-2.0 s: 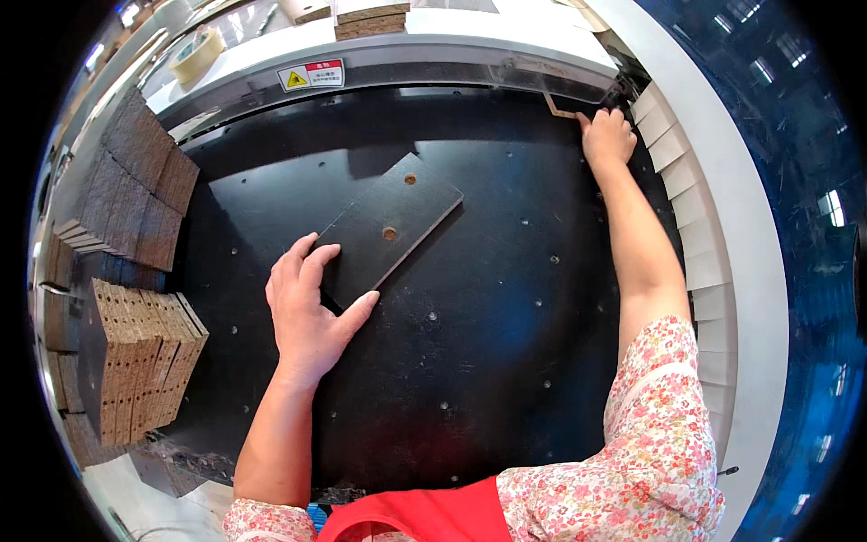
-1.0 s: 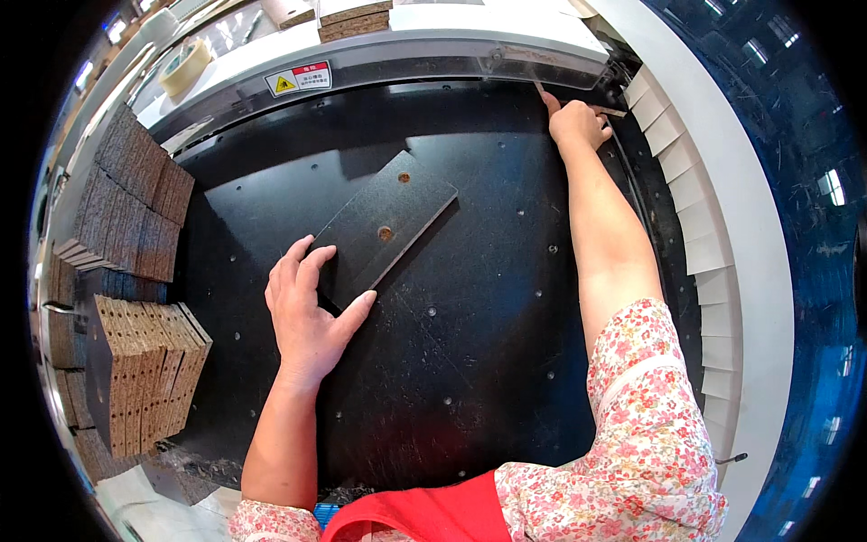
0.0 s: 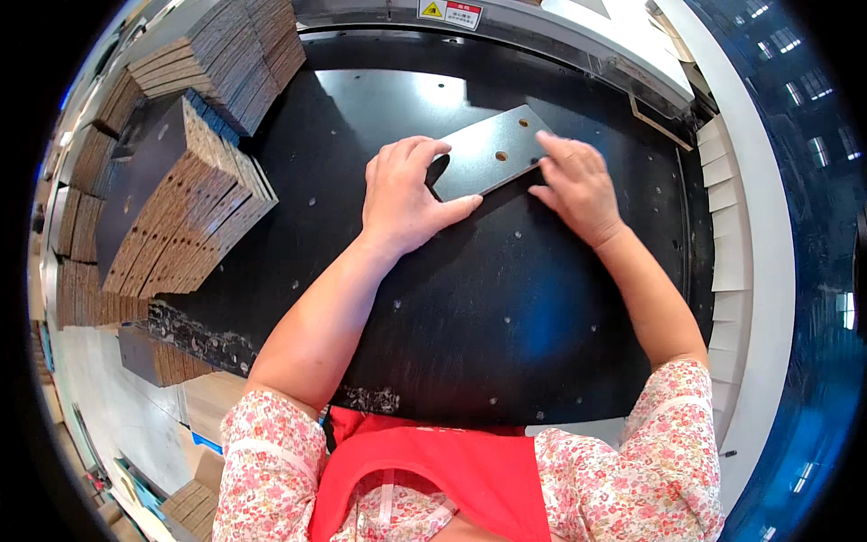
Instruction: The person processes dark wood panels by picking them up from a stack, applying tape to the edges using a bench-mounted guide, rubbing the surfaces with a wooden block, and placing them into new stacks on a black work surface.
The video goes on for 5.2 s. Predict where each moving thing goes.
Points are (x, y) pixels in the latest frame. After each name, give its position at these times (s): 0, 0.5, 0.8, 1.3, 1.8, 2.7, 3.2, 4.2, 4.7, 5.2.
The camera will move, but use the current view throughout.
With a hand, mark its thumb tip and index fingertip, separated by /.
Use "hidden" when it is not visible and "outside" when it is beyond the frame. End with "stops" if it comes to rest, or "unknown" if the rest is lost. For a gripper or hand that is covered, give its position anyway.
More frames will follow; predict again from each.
dark wood panel with two holes: (493, 154) (574, 182) (684, 177) (689, 183) (688, 181) (685, 181) (695, 181) (710, 177) (715, 184) (710, 192)
left hand: (468, 200)/(447, 150) (467, 186)/(452, 147) (421, 194)/(413, 169) (422, 188)/(414, 168) stops
right hand: (542, 182)/(551, 159) (607, 196)/(605, 189) (691, 199)/(695, 187) (698, 194)/(707, 181) (690, 197)/(699, 188) (688, 189)/(703, 178) (700, 188)/(711, 177) (698, 191)/(705, 192) (701, 201)/(708, 203) (699, 211)/(702, 211)

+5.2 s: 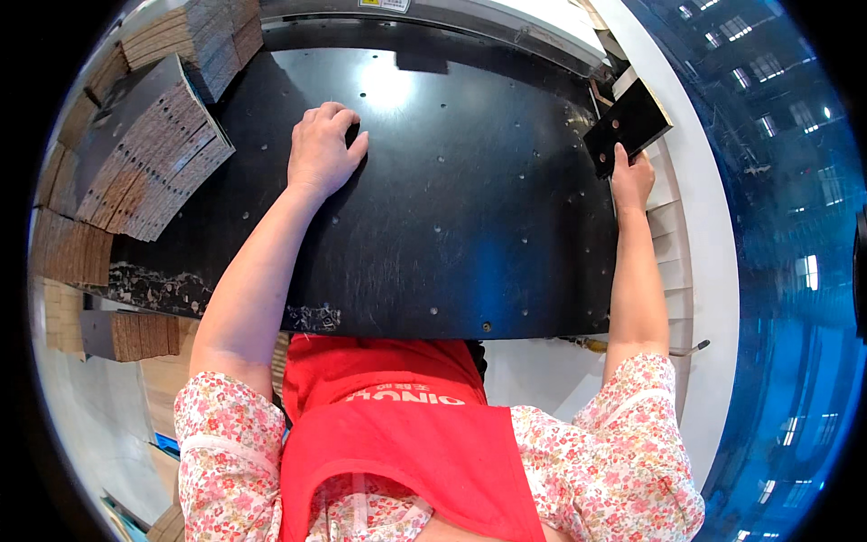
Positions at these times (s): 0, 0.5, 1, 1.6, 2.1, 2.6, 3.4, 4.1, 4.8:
dark wood panel with two holes: (627, 127) (605, 159) (462, 140) (168, 147) (131, 112) hidden hidden hidden hidden
left hand: (360, 134)/(352, 122) (361, 137)/(354, 127) (427, 183)/(426, 136) (127, 168)/(126, 130) (113, 185)/(98, 132) (68, 297)/(74, 262) (301, 356)/(301, 359) (172, 431)/(185, 422) (379, 502)/(365, 480)
right hand: (619, 144)/(622, 146) (612, 163)/(611, 160) (494, 141)/(482, 128) (221, 58)/(237, 49) (179, 51)/(190, 59) (197, 70)/(206, 77) (361, 225)/(336, 202) (299, 275)/(300, 300) (348, 208)/(294, 215)

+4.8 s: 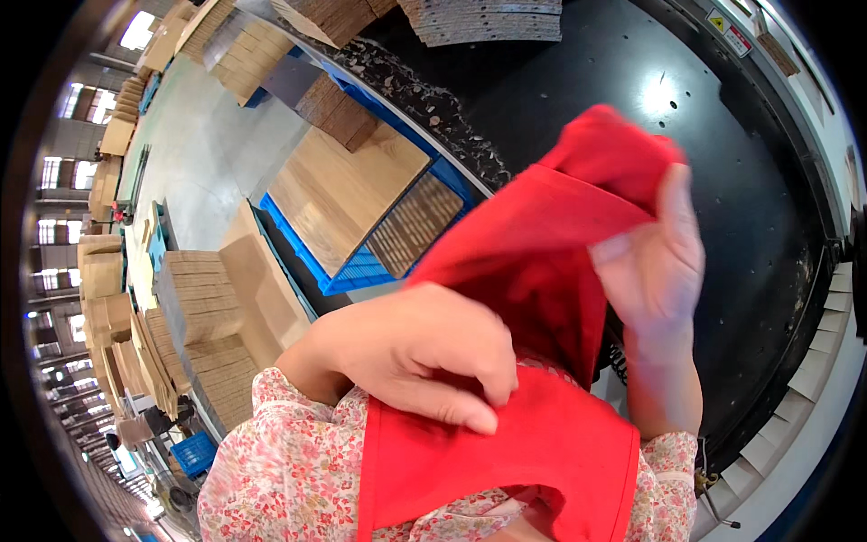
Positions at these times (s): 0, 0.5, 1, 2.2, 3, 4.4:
left hand: (482, 423)/(491, 393) (409, 413)/(513, 316) (413, 408)/(462, 371) (500, 414)/(480, 407) (560, 389)/(540, 400) (448, 400)/(458, 399)

